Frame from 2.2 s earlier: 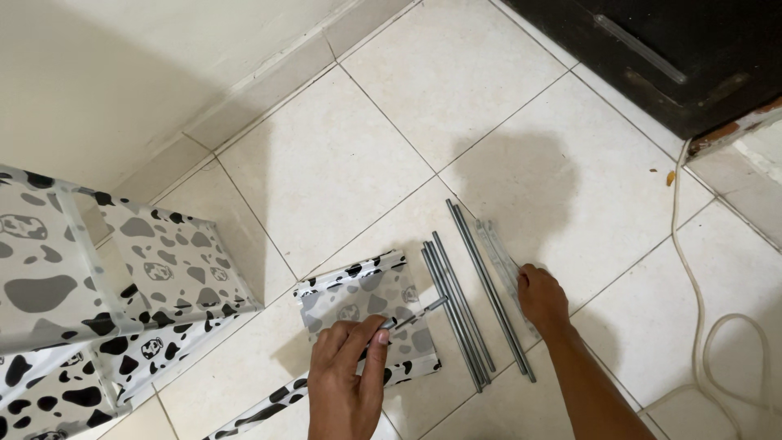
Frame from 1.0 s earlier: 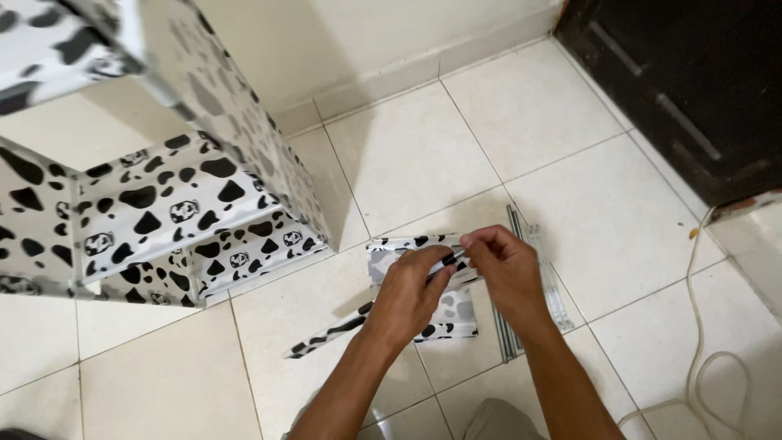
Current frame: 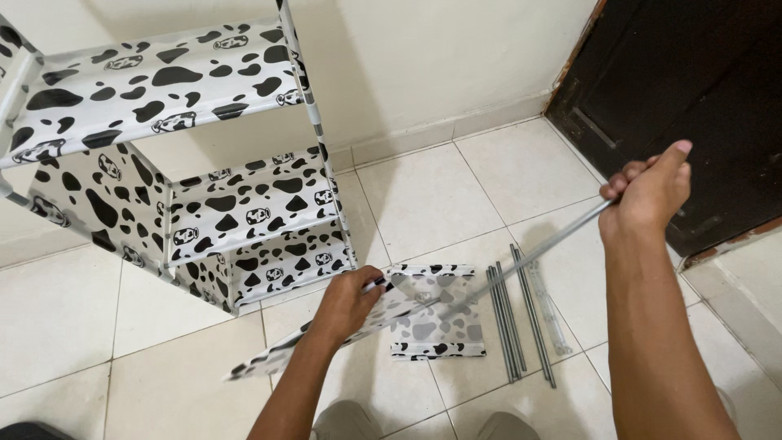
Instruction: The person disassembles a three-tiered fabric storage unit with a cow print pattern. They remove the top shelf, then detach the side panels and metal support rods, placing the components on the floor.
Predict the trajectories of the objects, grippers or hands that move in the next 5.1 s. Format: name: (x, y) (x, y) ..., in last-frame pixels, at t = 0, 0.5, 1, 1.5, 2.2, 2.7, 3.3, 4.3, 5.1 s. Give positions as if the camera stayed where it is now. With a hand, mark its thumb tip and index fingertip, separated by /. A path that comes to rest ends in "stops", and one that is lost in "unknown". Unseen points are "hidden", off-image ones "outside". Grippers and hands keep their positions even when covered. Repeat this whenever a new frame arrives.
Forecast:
cow print fabric panel: (360, 320) (389, 296) (383, 312) (406, 334) (419, 351) (406, 353) (434, 302) (450, 280) (445, 278)
gray metal rod: (532, 255) (519, 358) (505, 333) (493, 341) (494, 251) (544, 177) (541, 331) (566, 269) (584, 283)
gray metal rod: hidden (459, 243) (425, 289) (420, 292) (457, 240) (521, 195) (521, 352) (543, 262) (541, 264)
left hand: (383, 288)/(382, 276) (388, 271)/(386, 265) (351, 261)/(347, 246) (438, 273)/(420, 247) (445, 309)/(441, 302) (421, 313)/(421, 306) (423, 292)/(421, 288) (442, 282)/(442, 275) (449, 294)/(449, 294)
right hand: (690, 145)/(654, 165) (468, 244)/(467, 247) (445, 233)/(451, 248) (425, 243)/(436, 256) (452, 163)/(450, 179) (592, 68)/(575, 96) (501, 282)/(498, 295) (546, 287)/(550, 304) (528, 295)/(536, 304)

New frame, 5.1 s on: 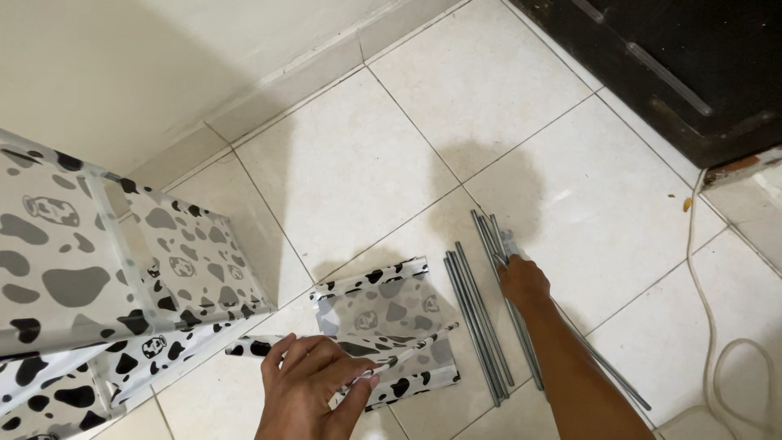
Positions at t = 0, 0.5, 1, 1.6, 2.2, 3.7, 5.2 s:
cow print fabric panel: (360, 347) (361, 357) (376, 379) (355, 360) (366, 369) (381, 366) (309, 384)
gray metal rod: (574, 332) (549, 335) (542, 352) (518, 337) (511, 337) stops
gray metal rod: (503, 287) (473, 299) (473, 299) (473, 299) (478, 283) (496, 324) (496, 324)
left hand: (369, 380)/(371, 373) (375, 381)/(378, 373) (383, 399)/(388, 377) (387, 392)/(390, 383) (388, 390)/(391, 370) (403, 388)/(404, 373) (398, 403)/(409, 385)
right hand: (500, 267)/(512, 273) (534, 258)/(541, 265) (545, 283)/(549, 287) (499, 277)/(505, 259) (496, 319)/(504, 319) (551, 372)/(556, 358) (453, 377)/(456, 339)

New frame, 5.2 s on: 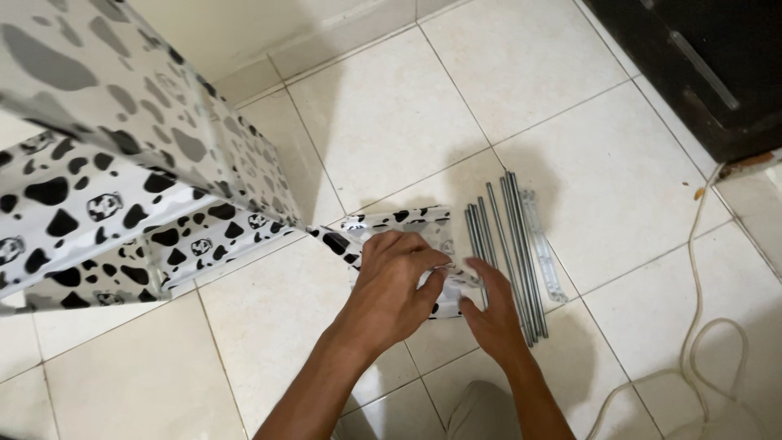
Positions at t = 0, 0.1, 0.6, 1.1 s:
cow print fabric panel: (367, 254) (367, 258) (446, 226) (369, 314)
left hand: (438, 276)/(446, 267) (430, 271)/(437, 248) (351, 272)/(358, 285) (311, 319)/(309, 306)
right hand: (467, 297)/(474, 266) (449, 280)/(446, 268) (469, 253)/(465, 234) (436, 328)/(434, 332)

